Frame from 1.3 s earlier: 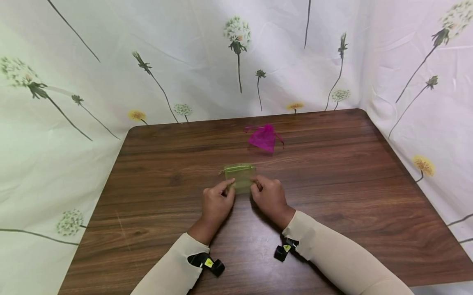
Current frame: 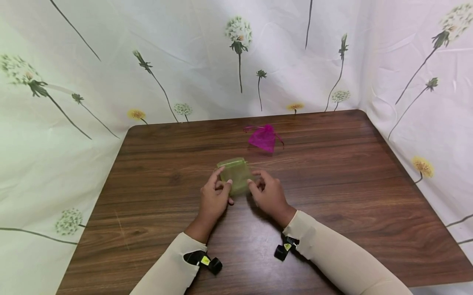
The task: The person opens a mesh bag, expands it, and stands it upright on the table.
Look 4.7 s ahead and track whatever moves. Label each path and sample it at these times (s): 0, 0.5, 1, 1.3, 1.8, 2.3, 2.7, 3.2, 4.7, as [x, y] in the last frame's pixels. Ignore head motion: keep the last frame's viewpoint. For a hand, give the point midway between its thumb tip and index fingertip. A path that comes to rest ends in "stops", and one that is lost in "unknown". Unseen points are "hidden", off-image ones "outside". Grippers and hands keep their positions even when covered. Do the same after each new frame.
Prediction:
green mesh drawstring bag: [236, 176] [234, 168] [232, 164] [231, 163] [230, 160] [229, 159] [229, 159] [227, 156] [228, 153]
left hand: [219, 173] [214, 170] [210, 166] [209, 165] [209, 167] [211, 166] [213, 167] [212, 164] [208, 162]
right hand: [240, 177] [240, 174] [238, 170] [236, 169] [235, 164] [234, 162] [233, 161] [231, 158] [233, 162]

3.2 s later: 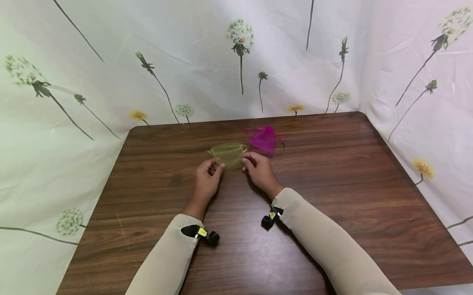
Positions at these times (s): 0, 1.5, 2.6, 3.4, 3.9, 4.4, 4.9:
magenta mesh drawstring bag: [264, 140] [264, 140] [264, 140] [264, 140] [265, 141] [267, 144] [271, 158]
left hand: [213, 165] [209, 163] [202, 169] [229, 172] [242, 170] [242, 171] [244, 174]
right hand: [232, 159] [234, 163] [255, 158] [259, 155] [259, 153] [263, 156] [272, 161]

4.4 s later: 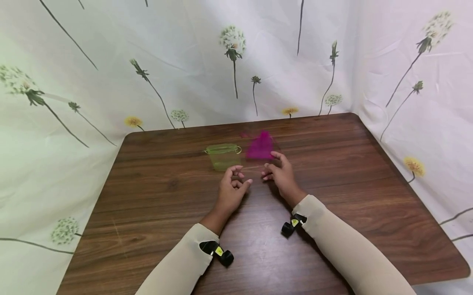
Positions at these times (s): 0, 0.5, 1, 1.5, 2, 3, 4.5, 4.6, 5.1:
magenta mesh drawstring bag: [262, 147] [266, 160] [273, 165] [269, 177] [260, 185] [256, 201] [260, 219] [259, 219] [260, 215]
left hand: [238, 174] [240, 176] [242, 175] [244, 176] [245, 181] [238, 198] [241, 198] [241, 197] [234, 192]
right hand: [259, 158] [267, 163] [272, 171] [265, 187] [257, 197] [264, 183] [254, 196] [254, 195] [258, 190]

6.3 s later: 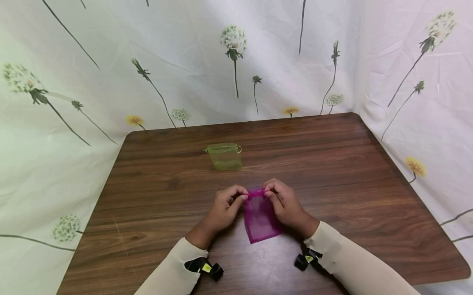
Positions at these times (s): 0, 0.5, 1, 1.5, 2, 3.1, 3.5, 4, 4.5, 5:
magenta mesh drawstring bag: [261, 216] [255, 212] [257, 211] [255, 202] [258, 207] [249, 205] [252, 206] [255, 205] [254, 207] [261, 211]
left hand: [238, 195] [232, 191] [234, 188] [235, 184] [236, 187] [230, 184] [235, 185] [232, 188] [233, 189] [238, 196]
right hand: [256, 194] [254, 192] [252, 189] [249, 182] [250, 185] [248, 190] [247, 191] [250, 189] stops

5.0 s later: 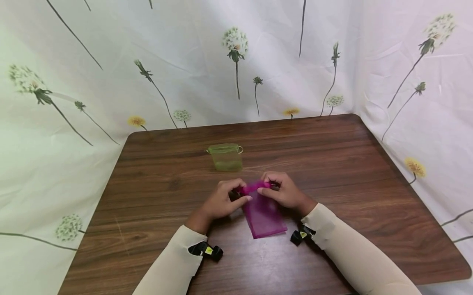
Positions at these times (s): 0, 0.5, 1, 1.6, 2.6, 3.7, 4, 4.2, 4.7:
magenta mesh drawstring bag: [262, 211] [257, 201] [259, 188] [260, 188] [261, 180] [267, 182] stops
left hand: [239, 196] [236, 180] [238, 182] [240, 190] [243, 190] [249, 192] stops
right hand: [255, 191] [252, 181] [262, 165] [258, 185] [257, 193] [258, 192] [259, 192] stops

